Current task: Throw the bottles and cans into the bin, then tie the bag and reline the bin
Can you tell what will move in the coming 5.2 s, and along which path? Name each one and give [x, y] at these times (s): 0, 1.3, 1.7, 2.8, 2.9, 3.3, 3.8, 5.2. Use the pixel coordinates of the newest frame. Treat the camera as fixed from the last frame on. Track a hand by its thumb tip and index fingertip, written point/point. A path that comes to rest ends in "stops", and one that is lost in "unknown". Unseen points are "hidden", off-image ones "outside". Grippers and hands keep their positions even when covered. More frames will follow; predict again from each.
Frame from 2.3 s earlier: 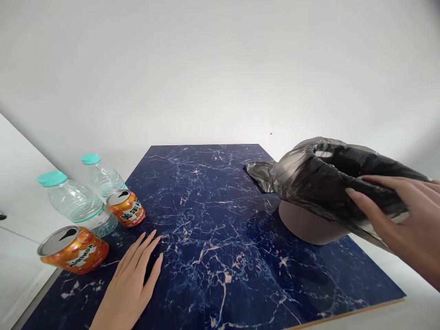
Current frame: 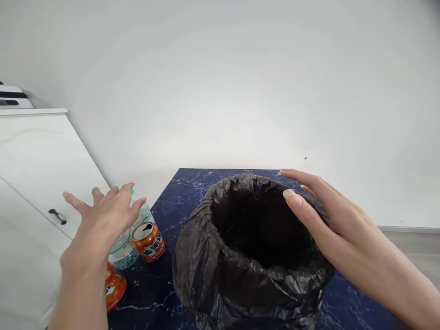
clear bottle with teal cap: [140, 213] [291, 221] [383, 163] [244, 227] stops
clear bottle with teal cap: [121, 249] [121, 249] [121, 249] [121, 249] [121, 249] [120, 234] [134, 144] [270, 233]
left hand: [144, 190]/[133, 189] [257, 233]/[239, 203] [252, 267]/[231, 165] unknown
right hand: [287, 199]/[278, 176] [304, 220]/[322, 163] [351, 188]/[413, 111] [290, 204]/[292, 173] [289, 205]/[290, 175] [288, 207]/[288, 179] [285, 210]/[286, 178] [295, 198]/[318, 152]

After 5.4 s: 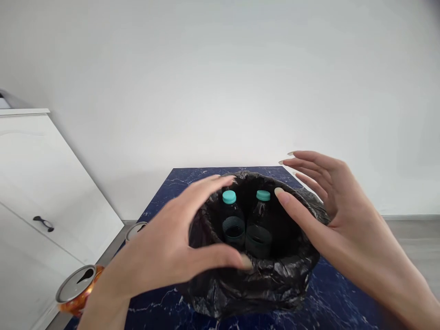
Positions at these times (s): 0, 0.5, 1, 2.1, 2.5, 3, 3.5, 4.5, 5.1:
orange soda can: [136, 233] [136, 233] [147, 213] [222, 235] stops
orange soda can: [80, 291] [80, 291] [80, 291] [80, 291] [80, 291] [86, 288] [206, 204] [245, 236] [245, 236]
left hand: [245, 252]/[233, 178] [156, 225]/[142, 206] [156, 207]/[139, 193] [215, 202]/[207, 178] [152, 210]/[146, 197] [94, 280]/[90, 256] [224, 221]/[186, 159] [198, 173]/[195, 173] [193, 174]/[199, 177]
right hand: [281, 195]/[292, 157] [280, 202]/[279, 172] [279, 202]/[279, 174] [274, 203]/[273, 172] [266, 210]/[264, 182] [266, 218]/[262, 189] [290, 209]/[285, 180] [291, 167]/[289, 164] [279, 174]/[265, 184]

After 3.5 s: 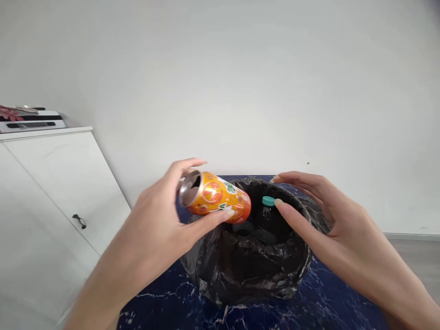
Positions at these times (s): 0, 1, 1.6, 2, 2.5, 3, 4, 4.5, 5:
black bin liner: [249, 252] [249, 252] [249, 252] [247, 232] [251, 214] [251, 224] [257, 205] [251, 211] [250, 208]
orange soda can: [216, 197] [251, 233] stops
left hand: [228, 208]/[202, 166] [210, 177]/[208, 178] [206, 178]/[211, 181] [216, 174]/[208, 165] [207, 170]/[192, 155] [195, 180]/[195, 171] [183, 172]/[178, 161] [179, 174]/[178, 168] [203, 194]/[211, 179]
right hand: [278, 203]/[276, 182] [288, 172]/[289, 171] [282, 179]/[270, 188] [286, 176]/[278, 177] [301, 167]/[304, 164] [312, 192]/[296, 176] [332, 166]/[331, 156] unknown

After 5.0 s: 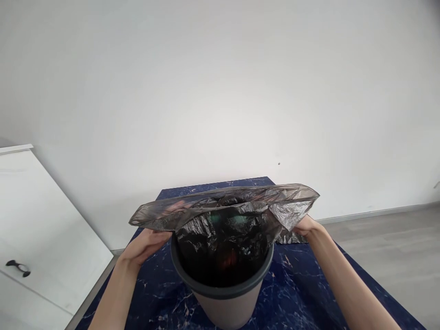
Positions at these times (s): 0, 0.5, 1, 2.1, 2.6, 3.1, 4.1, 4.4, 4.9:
black bin liner: [224, 231] [225, 230] [224, 230] [235, 267] [234, 270] [235, 271] [244, 271] [248, 267] [263, 267]
left hand: [168, 227]/[181, 203] [177, 213]/[193, 198] [173, 198]/[184, 201] [170, 224]/[187, 254] [206, 244]/[217, 251] [209, 265]/[230, 254] [185, 206]/[205, 245] [220, 207]/[231, 239] [288, 268]/[312, 230]

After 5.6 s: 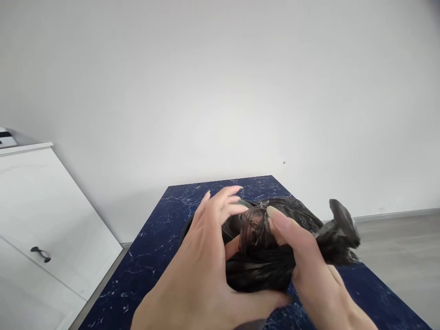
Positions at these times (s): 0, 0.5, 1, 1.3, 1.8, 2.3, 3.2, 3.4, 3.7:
black bin liner: [261, 257] [253, 252] [237, 249] [240, 249] [238, 251] [243, 251] [238, 251] [237, 252] [236, 249]
left hand: [277, 297]/[240, 193] [232, 256]/[239, 260] [227, 238]/[228, 258] [221, 238]/[231, 250] [220, 238]/[229, 249] [219, 238]/[231, 251] [234, 218]/[231, 238] [232, 214]/[228, 233] [216, 204]/[211, 218]
right hand: [261, 226]/[238, 237] [258, 225]/[247, 246] [247, 264]/[241, 287] [245, 263]/[252, 264] [254, 261]/[247, 278] [253, 231]/[250, 225] [252, 228]/[248, 214] [251, 239]/[250, 220] [264, 242]/[254, 229]

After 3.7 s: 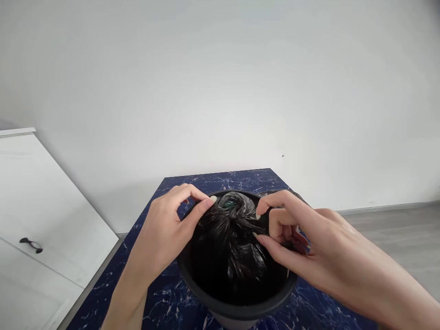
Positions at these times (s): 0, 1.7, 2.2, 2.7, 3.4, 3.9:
grey waste bin: [239, 291] [239, 291] [244, 282] [252, 268] [236, 254] [222, 239]
black bin liner: [237, 243] [255, 239] [254, 234] [345, 162] [366, 289] [356, 280]
left hand: [215, 195]/[209, 210] [287, 269]/[272, 291] [302, 287]/[263, 184] outside/[278, 214] [273, 255]/[266, 242] [251, 230]/[245, 218]
right hand: [268, 235]/[259, 222] [252, 248]/[242, 244] [268, 200]/[266, 202] [432, 136]/outside [420, 261]/[419, 262] [413, 278]/[422, 276]

